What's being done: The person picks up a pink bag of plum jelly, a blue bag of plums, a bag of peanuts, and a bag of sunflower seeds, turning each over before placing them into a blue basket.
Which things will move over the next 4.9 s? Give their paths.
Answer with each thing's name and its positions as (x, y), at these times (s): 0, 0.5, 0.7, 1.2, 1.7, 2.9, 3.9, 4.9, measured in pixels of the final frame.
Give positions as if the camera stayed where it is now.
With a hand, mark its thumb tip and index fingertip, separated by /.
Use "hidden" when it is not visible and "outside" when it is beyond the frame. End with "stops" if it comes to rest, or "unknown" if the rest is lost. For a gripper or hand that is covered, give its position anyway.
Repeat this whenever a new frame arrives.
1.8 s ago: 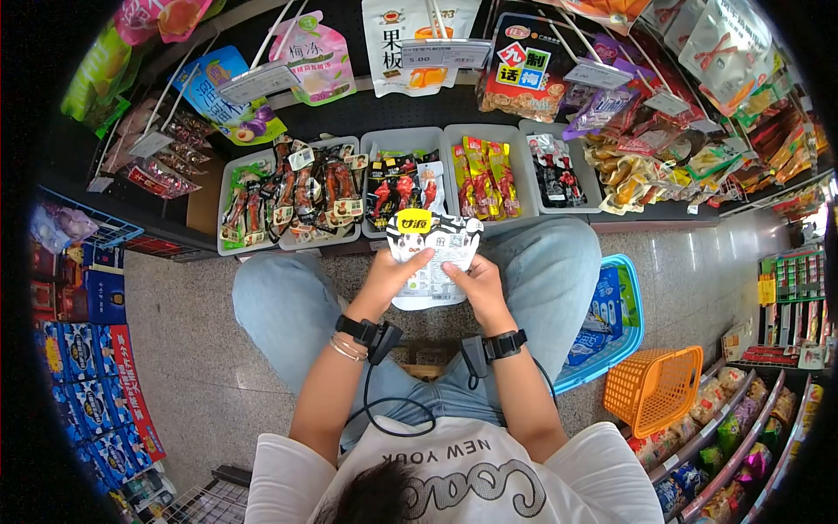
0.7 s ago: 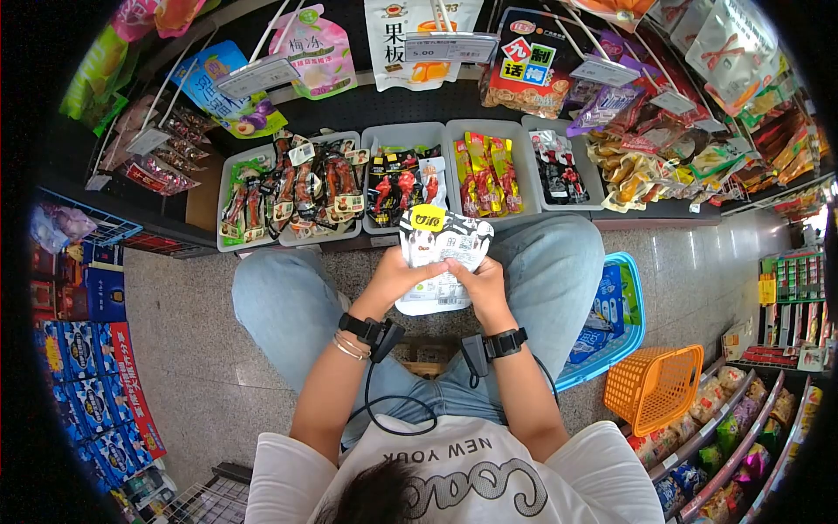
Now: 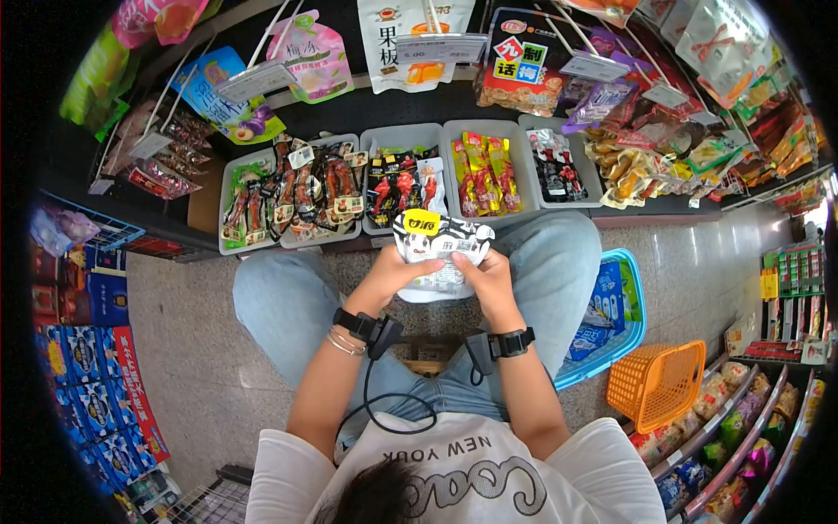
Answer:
yellow, brown and white sunflower seed bag: (439, 254) (619, 282) (659, 320) (624, 337) (604, 317) hidden hidden hidden
yellow, brown and white sunflower seed bag: hidden hidden outside outside outside outside outside (425, 120)
left hand: (440, 262)/(441, 246) (620, 288)/(621, 265) (655, 325)/(660, 306) (623, 332)/(622, 322) (596, 316)/(594, 316) (579, 165)/(583, 164) outside (407, 148)/(418, 123)
right hand: (455, 256)/(453, 246) (631, 305)/(645, 286) (668, 337)/(679, 331) (630, 347)/(635, 342) (618, 329)/(619, 323) (651, 181)/(642, 160) outside (470, 158)/(465, 111)

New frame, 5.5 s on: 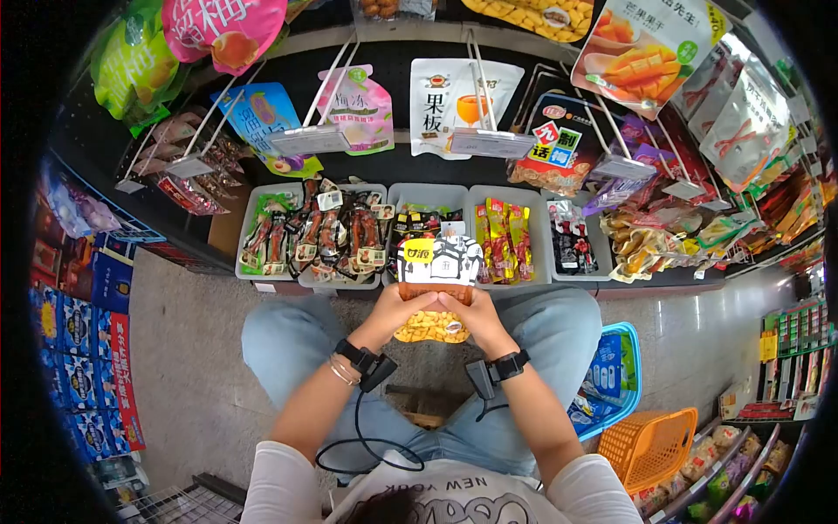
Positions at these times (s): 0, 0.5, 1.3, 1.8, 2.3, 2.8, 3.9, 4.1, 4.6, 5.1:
yellow, brown and white sunflower seed bag: (435, 288) (442, 294) (444, 300) (440, 301) (440, 300) (441, 301) (435, 275) (442, 283) (441, 271) (440, 279)
right hand: (442, 296)/(437, 288) (452, 290)/(449, 284) (451, 291)/(448, 285) (446, 292)/(445, 286) (448, 291)/(446, 286) (459, 283)/(454, 285) (463, 283)/(471, 265) (448, 303)/(449, 285) (449, 306)/(449, 290) (451, 297)/(450, 291)

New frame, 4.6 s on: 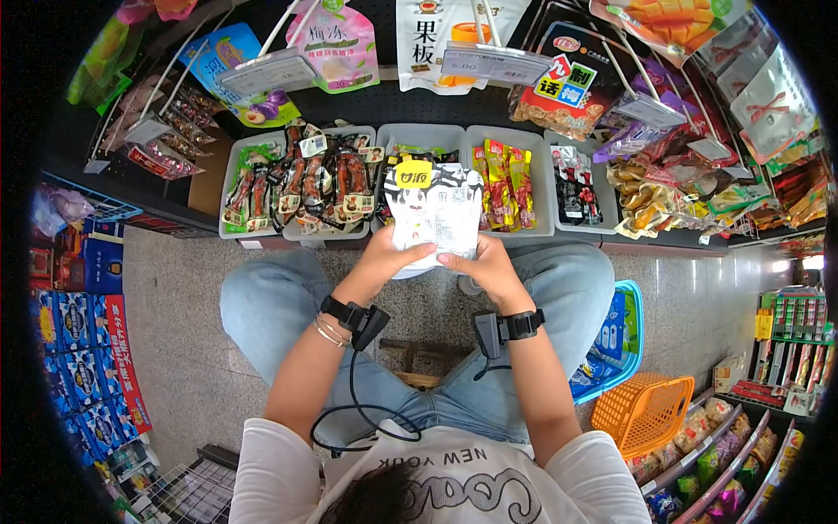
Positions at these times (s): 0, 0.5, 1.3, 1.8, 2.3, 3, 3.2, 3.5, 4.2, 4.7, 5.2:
yellow, brown and white sunflower seed bag: (433, 219) (432, 227) (432, 241) (432, 243) (434, 245) (433, 248) (433, 248) (433, 248) (432, 225) (434, 227) (437, 237)
right hand: (442, 259)/(442, 241) (445, 249)/(444, 241) (445, 245)/(444, 237) (442, 245)/(442, 236) (446, 239)/(447, 231) (446, 239)/(447, 232) (446, 239)/(447, 232) (445, 241)/(445, 234) (438, 248)/(438, 236) (443, 242)/(441, 237) (448, 242)/(448, 233)

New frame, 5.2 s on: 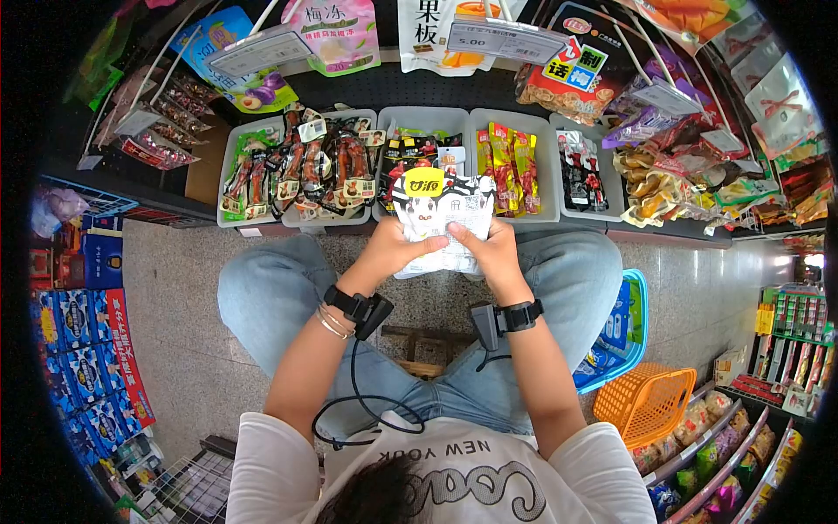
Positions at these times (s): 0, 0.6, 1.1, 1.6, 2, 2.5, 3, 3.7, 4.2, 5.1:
yellow, brown and white sunflower seed bag: (441, 223) (443, 218) (435, 224) (437, 223) (448, 197) (420, 206) (433, 247) (646, 358) (617, 334) (613, 338)
left hand: (442, 243)/(443, 224) (442, 237)/(440, 220) (431, 227)/(430, 219) (433, 227)/(432, 215) (450, 245)/(427, 196) (392, 195)/(409, 193) (411, 234)/(419, 223) (633, 341)/(631, 334) (626, 313)/(622, 315) (628, 298)/(628, 297)
right hand: (452, 229)/(452, 219) (452, 226)/(451, 217) (445, 232)/(444, 221) (457, 221)/(450, 219) (466, 215)/(446, 221) (466, 210)/(468, 193) (447, 280)/(442, 254) (664, 369)/(667, 360) (636, 345)/(640, 339) (642, 327)/(648, 323)

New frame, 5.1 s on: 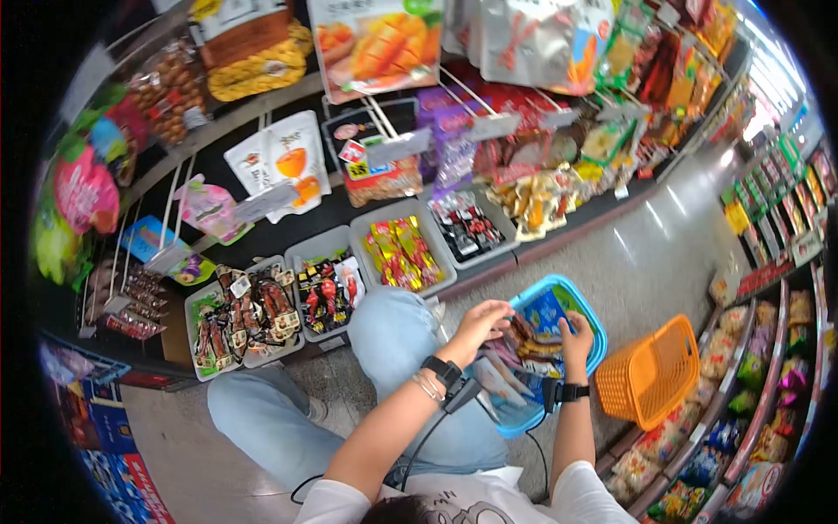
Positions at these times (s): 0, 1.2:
left hand: (504, 308)/(509, 306) (211, 98)/(202, 98)
right hand: (562, 321)/(568, 314) (285, 64)/(310, 45)

